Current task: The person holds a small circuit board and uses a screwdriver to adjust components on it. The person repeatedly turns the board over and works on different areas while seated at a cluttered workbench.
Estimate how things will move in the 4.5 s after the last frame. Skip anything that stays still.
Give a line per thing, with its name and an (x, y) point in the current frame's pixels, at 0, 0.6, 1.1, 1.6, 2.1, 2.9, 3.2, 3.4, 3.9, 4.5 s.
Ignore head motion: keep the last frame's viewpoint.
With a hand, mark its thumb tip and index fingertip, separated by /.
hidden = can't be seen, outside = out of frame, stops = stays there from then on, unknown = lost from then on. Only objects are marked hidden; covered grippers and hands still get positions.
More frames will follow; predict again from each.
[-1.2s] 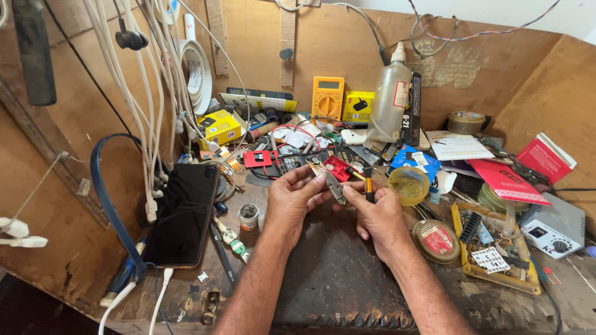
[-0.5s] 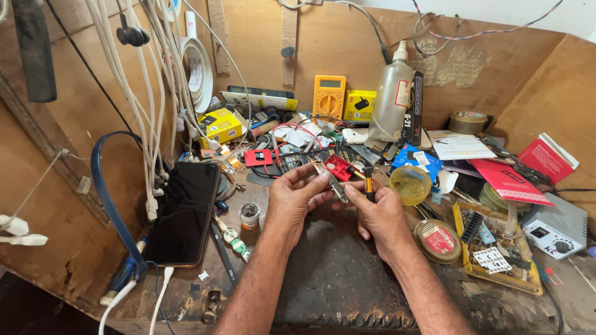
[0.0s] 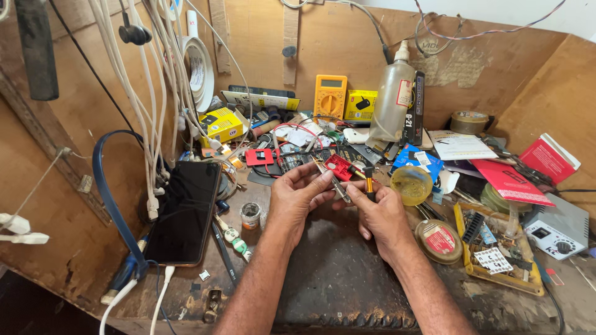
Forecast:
small circuit board: (332, 181) (330, 181) (338, 189) (342, 187) (343, 184) (344, 183) (344, 183) (344, 183) (345, 186) (347, 189)
left hand: (327, 174)/(321, 164) (321, 176)/(326, 169) (324, 178)/(331, 175) (332, 190)/(333, 176) (333, 191)/(333, 172) (333, 192)/(334, 168) (333, 192)/(334, 169) (333, 192)/(334, 170) (331, 177)/(334, 170) (337, 178)/(334, 170)
right hand: (350, 186)/(342, 185) (347, 190)/(343, 184) (348, 190)/(348, 191) (352, 189)/(352, 189) (353, 188)/(354, 187) (354, 187)/(356, 183) (354, 187)/(355, 185) (355, 187)/(355, 184) (359, 184)/(355, 186) (355, 191)/(350, 194)

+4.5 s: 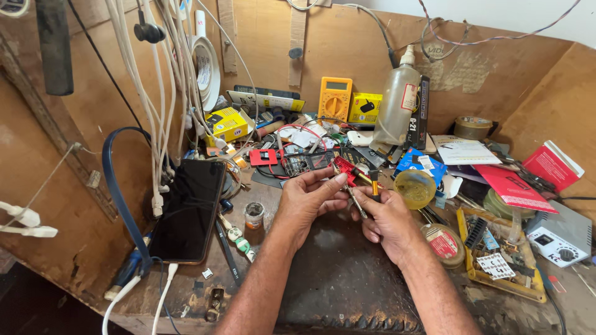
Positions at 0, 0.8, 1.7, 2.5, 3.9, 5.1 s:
small circuit board: (349, 191) (333, 180) (334, 186) (330, 183) (321, 190) (324, 190)
black and orange screwdriver: (375, 187) (372, 188) (365, 202) (367, 194) (376, 189) (380, 191)
left hand: (340, 179)/(337, 172) (326, 172)/(318, 164) (329, 183)/(320, 162) (324, 182)/(314, 162) (315, 189)/(297, 159) (315, 183)/(308, 161)
right hand: (357, 192)/(352, 196) (342, 198)/(344, 187) (341, 203)/(354, 175) (347, 203)/(363, 175) (362, 191)/(378, 181) (367, 183)/(374, 177)

